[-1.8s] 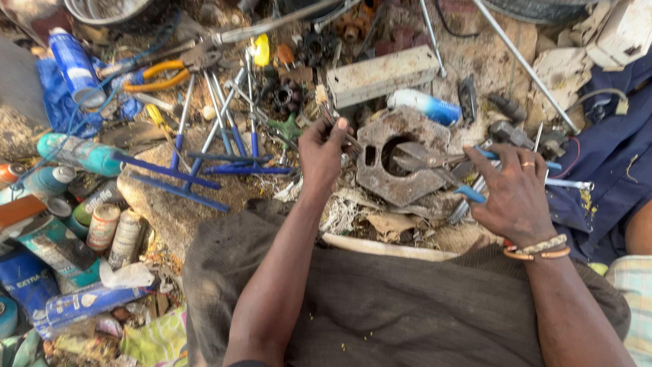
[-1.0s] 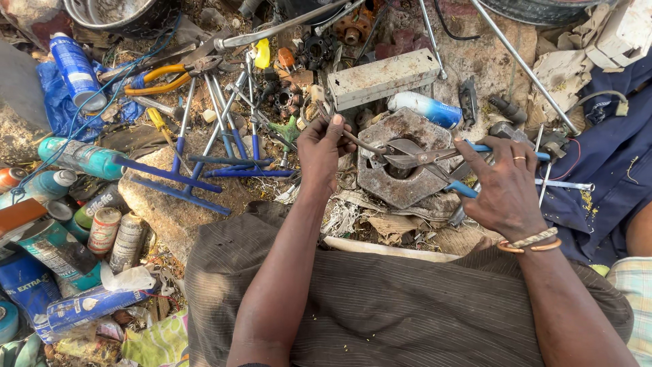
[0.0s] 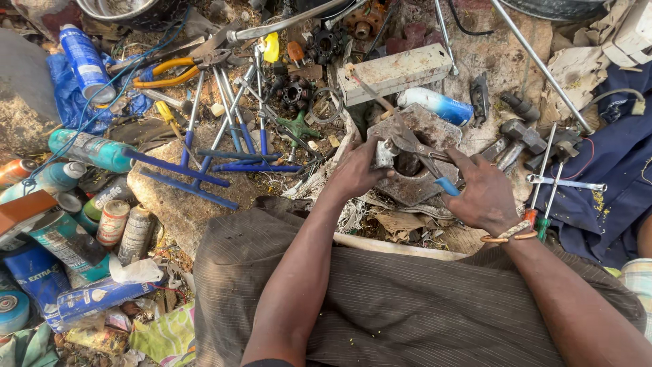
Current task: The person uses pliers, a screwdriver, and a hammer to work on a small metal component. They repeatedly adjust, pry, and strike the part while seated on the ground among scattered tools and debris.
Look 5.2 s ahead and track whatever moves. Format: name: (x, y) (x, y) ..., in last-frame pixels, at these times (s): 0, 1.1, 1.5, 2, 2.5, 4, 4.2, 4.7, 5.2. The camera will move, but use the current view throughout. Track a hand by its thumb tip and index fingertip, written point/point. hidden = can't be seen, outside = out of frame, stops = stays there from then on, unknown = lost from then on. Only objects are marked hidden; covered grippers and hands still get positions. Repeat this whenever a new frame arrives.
blue-handled metal snips: (423, 155) (405, 177) (405, 177) (419, 178) (412, 180) (403, 164) (375, 177) (364, 181) (366, 179)
small silver metal component: (384, 154) (360, 164) (357, 164) (366, 182) (360, 176) (352, 147) (325, 168) (319, 164) (291, 184)
thin bent metal tube: (375, 95) (366, 110) (359, 103) (388, 126) (389, 125) (346, 115) (344, 121) (351, 118) (352, 127)
left hand: (396, 176)/(383, 140) (362, 190)/(348, 142) (355, 182)/(343, 153) (363, 209)/(365, 157) (357, 203)/(360, 158) (376, 188)/(349, 194) (425, 192)/(406, 187) (399, 189)/(392, 185) (407, 185)/(389, 177)
right hand: (449, 197)/(455, 149) (418, 216)/(421, 169) (412, 209)/(415, 160) (429, 208)/(426, 153) (431, 211)/(425, 159) (413, 214)/(421, 172) (404, 219)/(399, 150) (392, 223)/(403, 177) (393, 218)/(403, 193)

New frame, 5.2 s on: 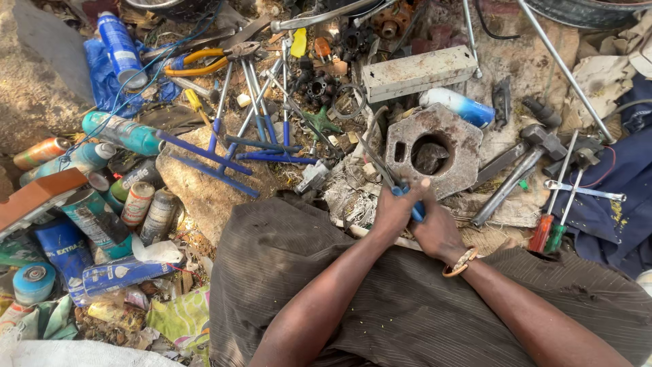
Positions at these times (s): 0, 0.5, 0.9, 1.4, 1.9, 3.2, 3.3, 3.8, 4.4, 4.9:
blue-handled metal snips: (386, 174) (498, 160) stops
thin bent metal tube: (371, 124) (372, 130) (462, 128) hidden hidden (76, 243) outside stops
white woven sack: (87, 356) (87, 356) (87, 356) outside outside outside outside outside outside outside
left hand: (423, 184)/(404, 176) (371, 152)/(366, 148) (435, 153)/(434, 136) (77, 327)/(49, 339) outside (90, 353)/(66, 344) (119, 345)/(100, 336) outside outside (174, 338)/(148, 333)
right hand: (406, 217)/(418, 192) (480, 164)/(544, 145) (442, 158)/(441, 118) (399, 160)/(393, 150) (402, 170)/(398, 155) outside (109, 318)/(76, 291) (412, 160)/(404, 162) (416, 142)/(409, 143) (412, 154)/(402, 158)

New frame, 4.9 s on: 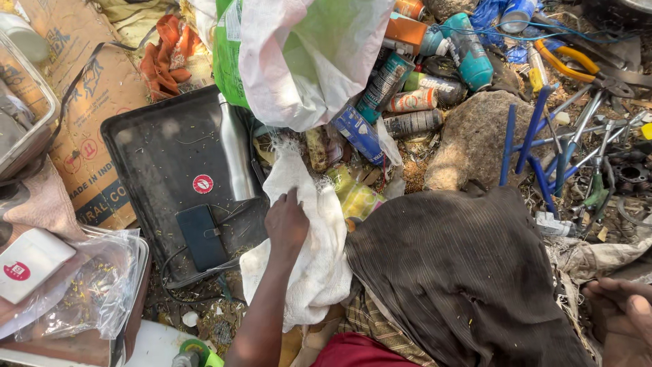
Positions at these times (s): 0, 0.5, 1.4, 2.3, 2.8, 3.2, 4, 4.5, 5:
white woven sack: (304, 245) (459, 212) (518, 219) outside outside outside outside (648, 286) outside
left hand: (304, 199)/(295, 178) (445, 234)/(455, 222) (495, 293)/(529, 269) outside (635, 232)/outside (610, 279)/(613, 253) (574, 131)/(581, 124) (542, 151)/(565, 162) (490, 189)/(533, 142)
right hand: (638, 303)/(620, 294) (511, 216)/(506, 201) (631, 270)/(585, 249) outside outside outside outside outside outside

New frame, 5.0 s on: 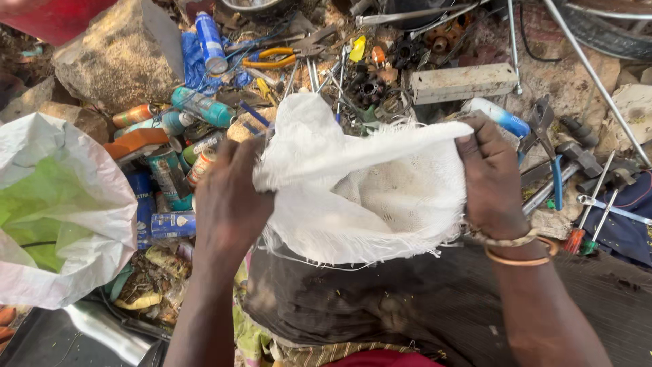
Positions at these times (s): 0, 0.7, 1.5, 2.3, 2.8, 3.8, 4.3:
white woven sack: (359, 189) (326, 150) (383, 130) (402, 142) (395, 155) (380, 153) (303, 113)
left hand: (265, 190)/(253, 142) (254, 197)/(260, 165) (273, 124)/(264, 110) (343, 185)/(331, 148) (313, 117)/(325, 113) (284, 165)/(285, 142) (153, 168)/(139, 143)
right hand: (456, 131)/(447, 133) (445, 192)/(435, 170) (514, 114)/(523, 106) (497, 147)/(505, 130) (486, 174)/(500, 149) (477, 148)/(482, 144) (467, 18)/(429, 34)

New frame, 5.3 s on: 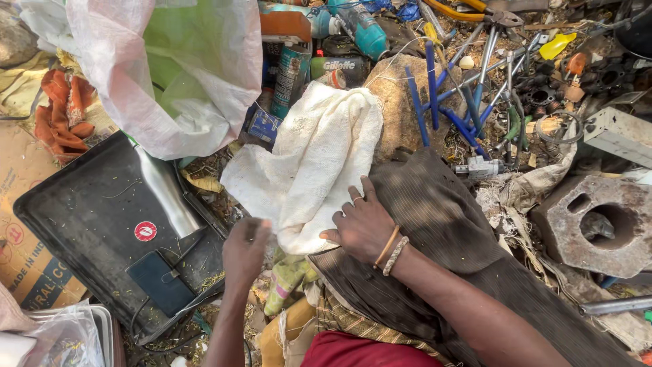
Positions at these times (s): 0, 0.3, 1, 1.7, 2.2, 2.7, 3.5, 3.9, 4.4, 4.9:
small silver metal component: (479, 168) (479, 168) (479, 168) (479, 168) (479, 168) (465, 171) outside (607, 251) (575, 163) (562, 155)
white woven sack: (311, 168) (316, 154) stops
green patterned cloth: (287, 277) (294, 270) outside outside outside stops
red-handled screwdriver: outside outside outside outside outside outside outside outside outside (646, 366)
left hand: (268, 230)/(265, 231) (295, 271)/(286, 262) (458, 302)/(456, 269) (474, 312)/(480, 272) (487, 328)/(484, 309) (469, 170)/(460, 152) (610, 278)/(639, 251) (577, 261)/(590, 231) (543, 130)/(547, 148) (533, 155)/(545, 112)
right hand: (325, 235)/(345, 222) (401, 232)/(401, 219) (499, 269)/(507, 216) outside outside (650, 309)/outside (567, 268)/(590, 245) (528, 259)/(543, 246) (623, 326)/(638, 358) (579, 349)/(592, 360)

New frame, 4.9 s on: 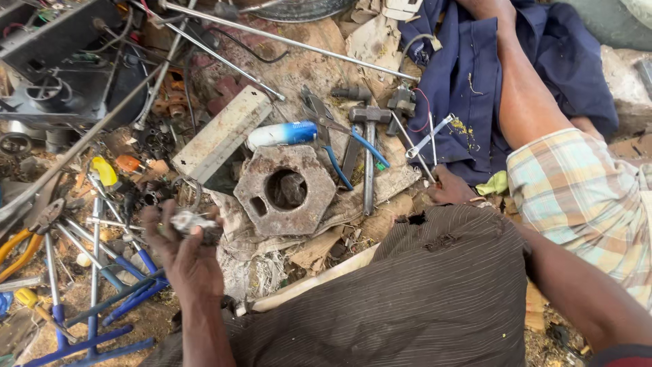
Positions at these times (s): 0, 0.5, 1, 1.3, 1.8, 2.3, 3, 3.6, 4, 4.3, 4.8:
small silver metal component: (194, 224) (196, 238) outside outside outside (189, 244) (206, 239) stops
green patterned cloth: (493, 183) (493, 183) (493, 169) (492, 161) (427, 198) stops
green-handled screwdriver: (434, 158) (441, 168) (435, 175) (454, 141) (154, 267) (259, 270) (237, 346) (231, 340) (259, 324) (264, 308) (260, 316)
red-handled screwdriver: (425, 168) (413, 171) (433, 171) (449, 131) (169, 282) (142, 273) stops
silver wrench: (430, 136) (430, 136) (426, 143) (428, 134) (386, 159) stops
left hand: (199, 230)/(157, 210) (210, 238)/(191, 216) (43, 348)/outside (53, 329)/(48, 334) (66, 309)/outside (155, 215)/(183, 197) (181, 219)/(198, 216) (187, 214)/(198, 213) (195, 208)/(203, 210) (196, 210)/(205, 209) (197, 213)/(206, 213)
right hand: (417, 187)/(429, 178) (421, 171)/(434, 164) (446, 182)/(452, 172) (456, 145)/(460, 138) (191, 244)/(194, 238) (325, 224)/(318, 194) (319, 278)/(313, 255) (320, 275)/(313, 254) (329, 254)/(320, 252) (321, 257)/(320, 255) (331, 254)/(318, 259)

